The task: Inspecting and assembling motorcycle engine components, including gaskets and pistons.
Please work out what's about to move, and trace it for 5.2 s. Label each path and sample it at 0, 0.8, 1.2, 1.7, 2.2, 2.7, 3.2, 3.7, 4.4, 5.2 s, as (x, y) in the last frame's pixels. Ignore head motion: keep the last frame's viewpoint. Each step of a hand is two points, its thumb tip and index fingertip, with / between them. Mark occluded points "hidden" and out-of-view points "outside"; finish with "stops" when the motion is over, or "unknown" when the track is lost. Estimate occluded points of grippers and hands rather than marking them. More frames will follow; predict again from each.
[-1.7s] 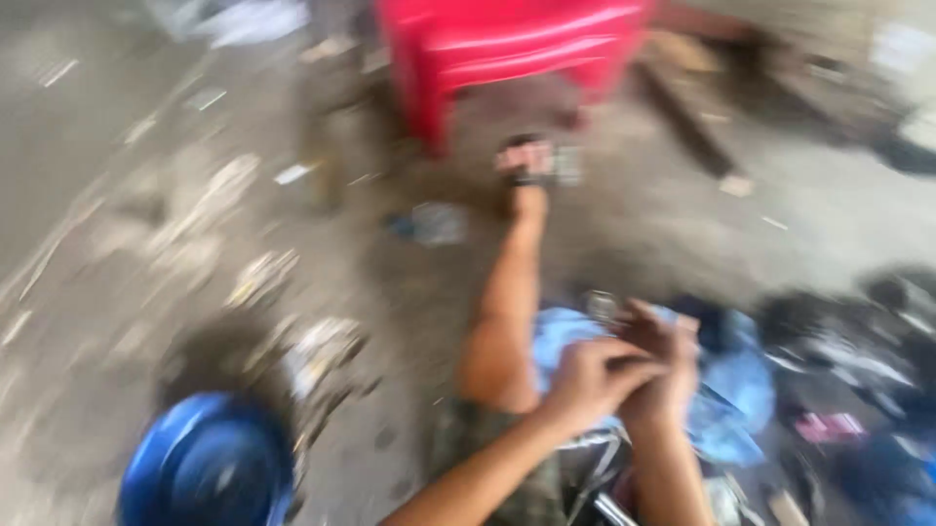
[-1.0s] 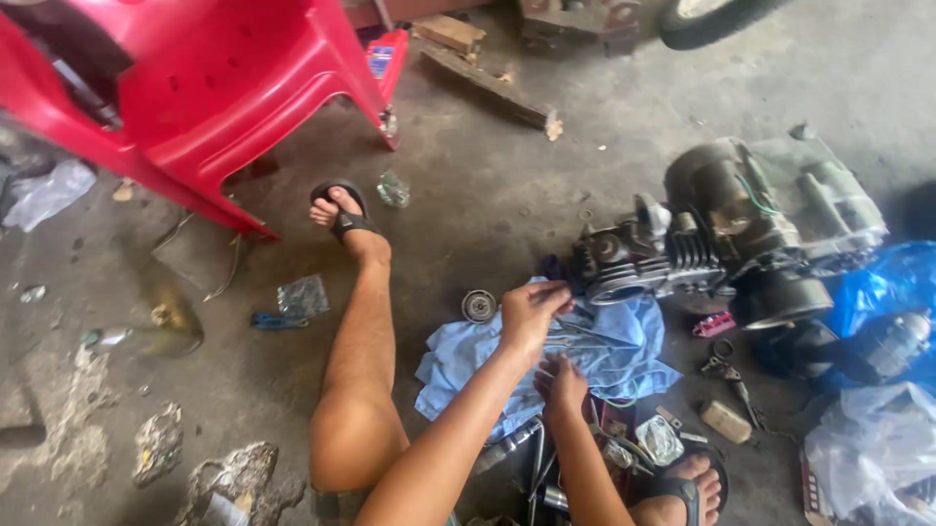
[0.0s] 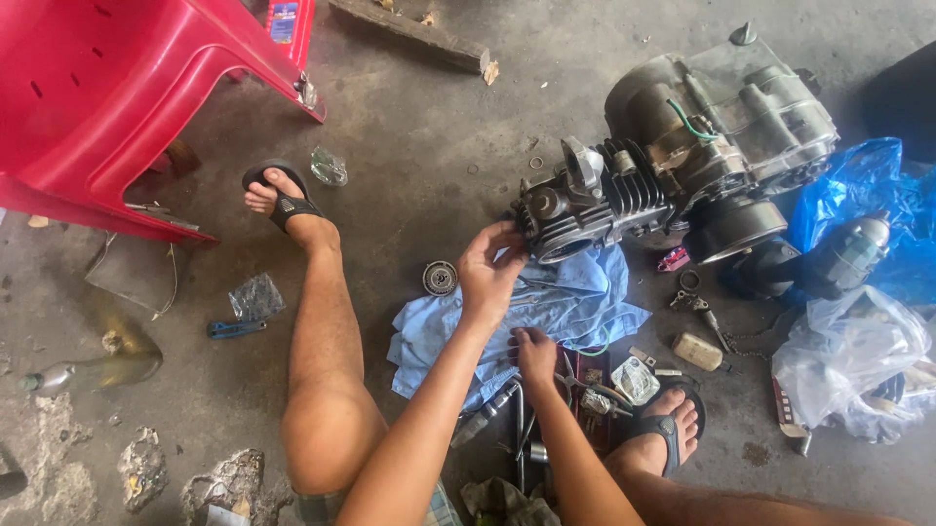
L-shaped metal socket wrench: hidden hidden hidden (514, 438) (467, 373) (395, 271) (502, 326) (499, 332) (429, 306) (473, 296)
left hand: (523, 254)/(513, 229) (515, 253)/(511, 248) (518, 251)/(507, 250) (517, 262)/(512, 252) (496, 309)/(478, 304) (406, 250)/(409, 293) (489, 290)/(476, 329) (497, 313)/(481, 335) (428, 249)/(421, 262) (425, 316)/(438, 337)
right hand: (518, 331)/(512, 332) (447, 418)/(448, 411) (486, 404)/(488, 387) (528, 389)/(529, 381) (489, 336)/(491, 340) (515, 280)/(516, 292) (610, 306)/(589, 333) (558, 318)/(553, 343) (444, 330)/(432, 316) (492, 274)/(477, 277)

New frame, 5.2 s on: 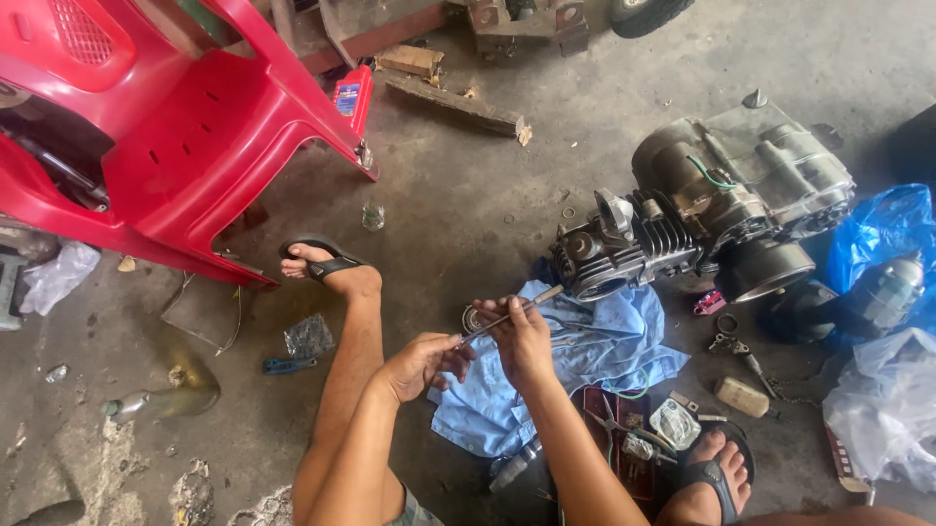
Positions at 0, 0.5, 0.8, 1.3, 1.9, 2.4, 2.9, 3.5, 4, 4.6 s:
L-shaped metal socket wrench: (500, 320) (497, 311) (497, 311) (500, 310) (504, 309) (502, 311) (498, 310) (483, 278) (484, 272) (490, 273)
left hand: (456, 337)/(468, 357) (437, 309)/(466, 323) (480, 343)/(472, 312) (463, 330)/(448, 306) (463, 314)/(471, 313) (453, 315)/(467, 336) (463, 340)/(466, 326) (433, 301)/(446, 305) (421, 280)/(431, 273) (451, 301)/(457, 293)
right hand: (518, 300)/(504, 303) (526, 291)/(513, 292) (531, 289)/(519, 291) (536, 286)/(524, 288) (540, 284)/(527, 286) (542, 283)/(528, 285) (544, 283)/(531, 280) (522, 251)/(509, 254) (499, 260)/(490, 257) (515, 255)/(503, 257)

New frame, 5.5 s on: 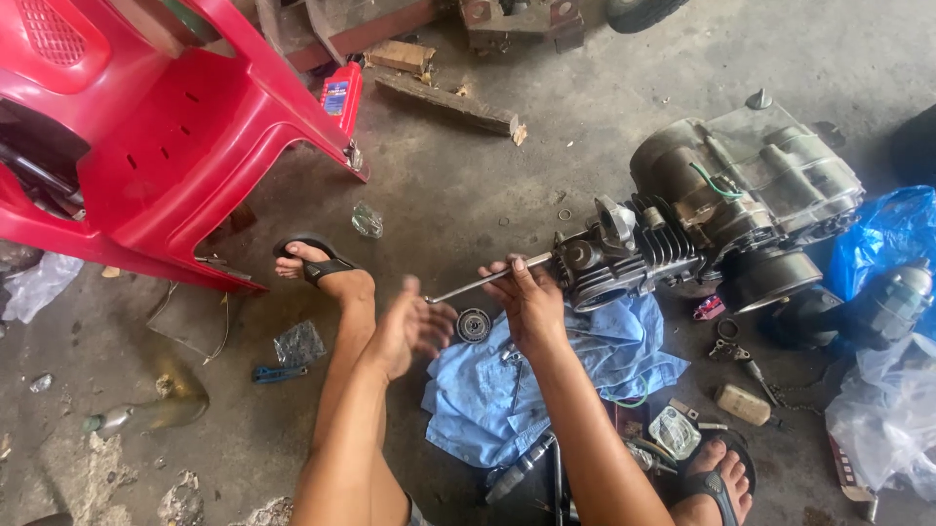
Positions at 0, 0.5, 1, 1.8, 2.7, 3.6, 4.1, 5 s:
L-shaped metal socket wrench: (487, 281) (489, 279) (483, 301) (496, 304) (500, 307) (501, 309) (488, 306) (490, 298)
left hand: (412, 285)/(450, 320) (442, 305)/(448, 313) (426, 322)/(443, 327) (446, 325)/(452, 318) (452, 331)/(458, 325) (463, 336)/(464, 335) (439, 336)/(452, 337) (442, 329)/(462, 315)
right hand: (521, 263)/(510, 261) (530, 259)/(516, 255) (523, 283)/(513, 283) (527, 289)/(515, 284) (537, 287)/(523, 283) (545, 287)/(526, 279) (518, 280)/(506, 285) (523, 279)/(513, 274)

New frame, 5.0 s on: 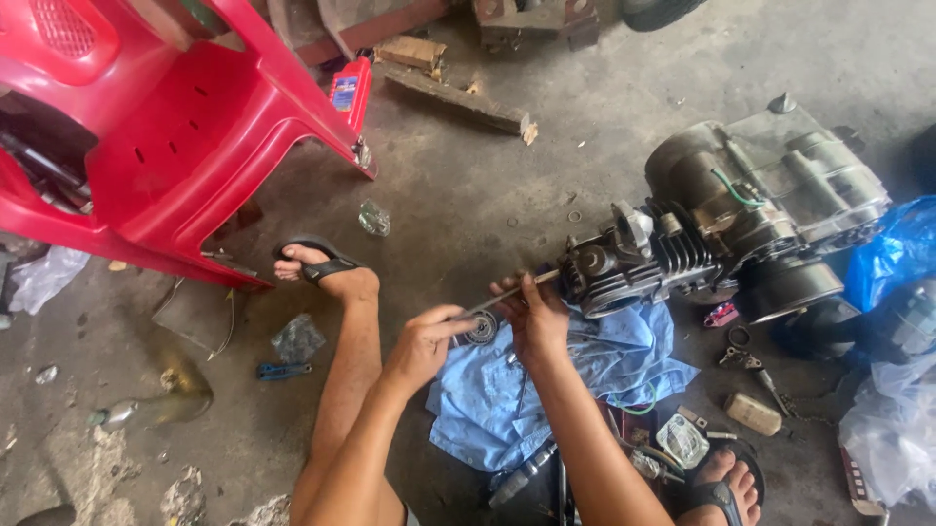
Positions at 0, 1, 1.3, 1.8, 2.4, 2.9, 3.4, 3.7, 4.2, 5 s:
L-shaped metal socket wrench: (500, 298) (501, 293) (496, 295) (436, 346) (415, 369) (465, 361) (481, 343) (476, 340) (513, 330) (519, 302)
motorcycle engine: (734, 212) (734, 212) (734, 212) (734, 212) (734, 212) (734, 212) (734, 212) (734, 212) (723, 233) (725, 223)
left hand: (451, 328)/(471, 314) (451, 300)/(462, 300) (456, 304)/(461, 303) (385, 294)/(399, 303) (388, 290)/(396, 302) (479, 309)/(485, 335) (491, 321)/(486, 346) (479, 299)/(478, 314) (515, 285)/(514, 298) (518, 271)/(519, 296)
right hand: (534, 279)/(524, 274) (534, 277)/(526, 271) (545, 274)/(529, 267) (460, 350)/(461, 359) (456, 374)/(452, 367) (493, 327)/(500, 323) (504, 319)/(501, 310) (531, 279)/(546, 271) (644, 201)/(689, 170) (652, 193)/(689, 172)

